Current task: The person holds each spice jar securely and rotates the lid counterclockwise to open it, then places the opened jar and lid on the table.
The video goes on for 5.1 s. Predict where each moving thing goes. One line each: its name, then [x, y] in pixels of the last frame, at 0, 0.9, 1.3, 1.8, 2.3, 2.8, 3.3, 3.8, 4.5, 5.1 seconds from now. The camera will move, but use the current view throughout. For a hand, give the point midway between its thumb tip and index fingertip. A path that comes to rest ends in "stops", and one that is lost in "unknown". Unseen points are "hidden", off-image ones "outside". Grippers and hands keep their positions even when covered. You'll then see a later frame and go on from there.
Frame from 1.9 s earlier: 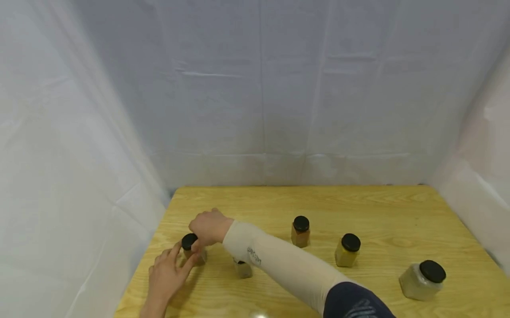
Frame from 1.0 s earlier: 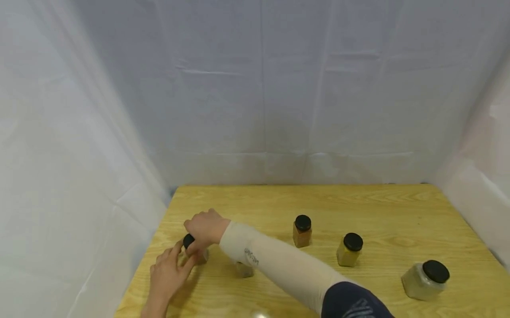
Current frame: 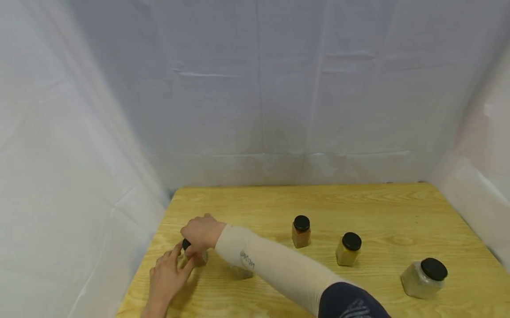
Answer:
black jar lid: [189, 244] [190, 244] [191, 243] [190, 243] [191, 243] [190, 243] [189, 243] [189, 244] [185, 240] [195, 289]
right hand: [185, 246] [189, 245] [187, 244] [187, 246] [188, 244] [186, 243] [183, 245] [185, 244] [181, 242] [186, 283]

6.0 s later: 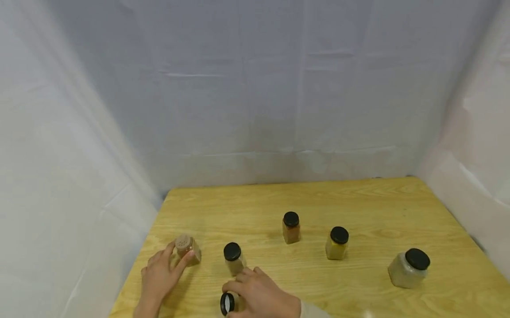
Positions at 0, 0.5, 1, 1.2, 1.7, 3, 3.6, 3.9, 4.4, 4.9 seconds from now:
left hand: [180, 243] [180, 243] [179, 244] [178, 241] [205, 236] [227, 252] stops
right hand: [219, 298] [223, 300] [227, 303] [229, 296] [235, 241] [226, 247] [229, 246] [232, 247] [223, 247] [233, 244]

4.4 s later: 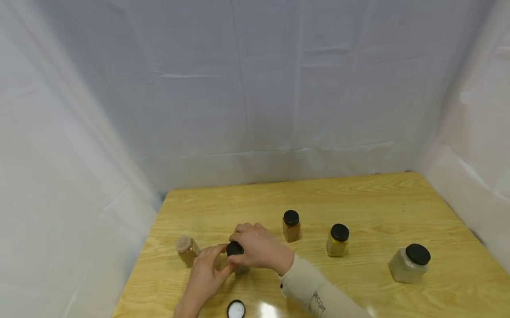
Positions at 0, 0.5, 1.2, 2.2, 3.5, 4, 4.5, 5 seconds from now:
right hand: [224, 247] [234, 244] [223, 249] [225, 248] [226, 249] [231, 249] [224, 250] [232, 248]

